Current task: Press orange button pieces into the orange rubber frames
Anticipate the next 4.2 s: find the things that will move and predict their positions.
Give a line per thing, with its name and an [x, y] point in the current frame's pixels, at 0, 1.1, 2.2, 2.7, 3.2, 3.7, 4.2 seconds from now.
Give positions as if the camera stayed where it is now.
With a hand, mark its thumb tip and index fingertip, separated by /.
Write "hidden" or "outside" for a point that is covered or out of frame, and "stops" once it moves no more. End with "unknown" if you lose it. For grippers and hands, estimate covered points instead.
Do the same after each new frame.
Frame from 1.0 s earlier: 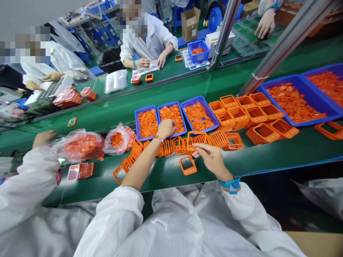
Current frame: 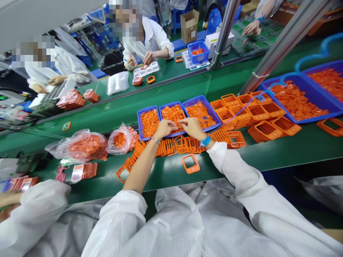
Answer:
orange rubber frame: [177, 124] [186, 127] [193, 139] [195, 139] [195, 140] [192, 140] [187, 134]
left hand: [179, 129]/[176, 128] [186, 134]/[184, 138] [151, 131]/[152, 128] [157, 129]/[157, 127] [158, 126]/[156, 126] [147, 120]/[147, 121] [176, 139]/[176, 138]
right hand: [181, 124]/[176, 123] [187, 134]/[183, 127] [192, 142]/[195, 139] [194, 142]/[198, 140] [194, 142]/[197, 140] [192, 143]/[195, 140] [185, 138]/[187, 138]

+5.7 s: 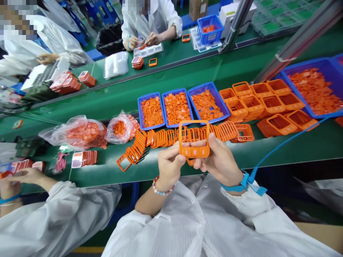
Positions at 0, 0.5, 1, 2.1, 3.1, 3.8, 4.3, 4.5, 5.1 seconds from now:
orange rubber frame: [194, 139] [195, 141] [192, 139] [191, 155] stops
left hand: [182, 158]/[189, 149] [185, 155]/[190, 148] [183, 145]/[185, 143] [142, 154]/[141, 149] [125, 161]/[128, 150] [188, 147]/[186, 145] [186, 140]/[186, 141] [182, 134]/[185, 137] [182, 134]/[187, 136]
right hand: [210, 133]/[189, 149] [212, 138]/[190, 150] [202, 139]/[185, 146] [194, 162]/[186, 161] [197, 138]/[192, 135] [204, 109]/[202, 108] [206, 110]/[202, 109] [192, 128]/[191, 128] [185, 139]/[190, 129]

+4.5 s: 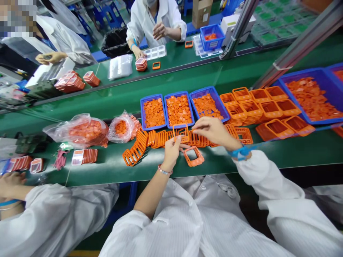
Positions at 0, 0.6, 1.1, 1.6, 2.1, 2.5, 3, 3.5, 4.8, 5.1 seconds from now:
orange rubber frame: [181, 134] [184, 135] [181, 134] [180, 136] [192, 133] [201, 134] [201, 126] [198, 122] [201, 134] [201, 133]
left hand: [183, 135]/[186, 138] [184, 134]/[188, 137] [184, 132]/[187, 135] [179, 131]/[183, 138] [186, 128]/[190, 130] [170, 115]/[170, 112] [181, 114]/[183, 120] [194, 133]/[199, 133] [160, 115]/[159, 114] [159, 113]/[159, 114]
right hand: [193, 129]/[192, 129] [186, 139]/[191, 130] [192, 140]/[186, 137] [185, 141]/[183, 142] [192, 138]/[193, 132] [202, 138]/[203, 137] [202, 132]/[203, 132] [199, 128]/[200, 127] [198, 141]/[202, 139] [199, 137]/[203, 136]

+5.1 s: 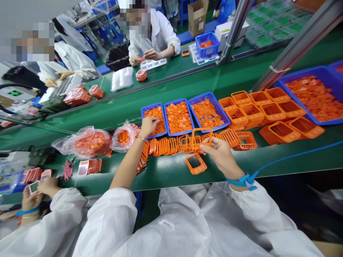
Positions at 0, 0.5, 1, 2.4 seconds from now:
orange rubber frame: [202, 140] [197, 136] [197, 139] [216, 160]
left hand: [159, 121]/[159, 122] [193, 144]/[194, 143] [197, 148]/[198, 147] [195, 173]/[210, 165]
right hand: [198, 146]/[203, 144] [196, 140]/[199, 142] [197, 145]/[199, 147] [240, 167]/[219, 172]

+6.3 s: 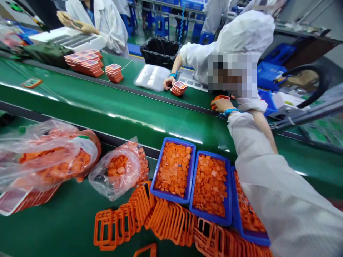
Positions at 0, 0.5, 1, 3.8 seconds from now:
stack of orange frames: [220, 103] [211, 100] [194, 95] [194, 95]
stack of orange frames: hidden hidden outside [203, 95]

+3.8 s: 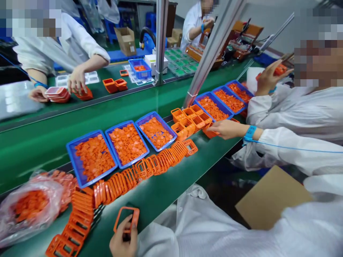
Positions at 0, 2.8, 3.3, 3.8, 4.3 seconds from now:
stack of orange frames: [211, 131] [121, 88] [119, 89] [118, 86] [118, 86]
right hand: [218, 132]/[205, 130] [124, 91]/[120, 91] [122, 89]/[114, 88] [129, 83]/[121, 78] [173, 113]/[169, 108]

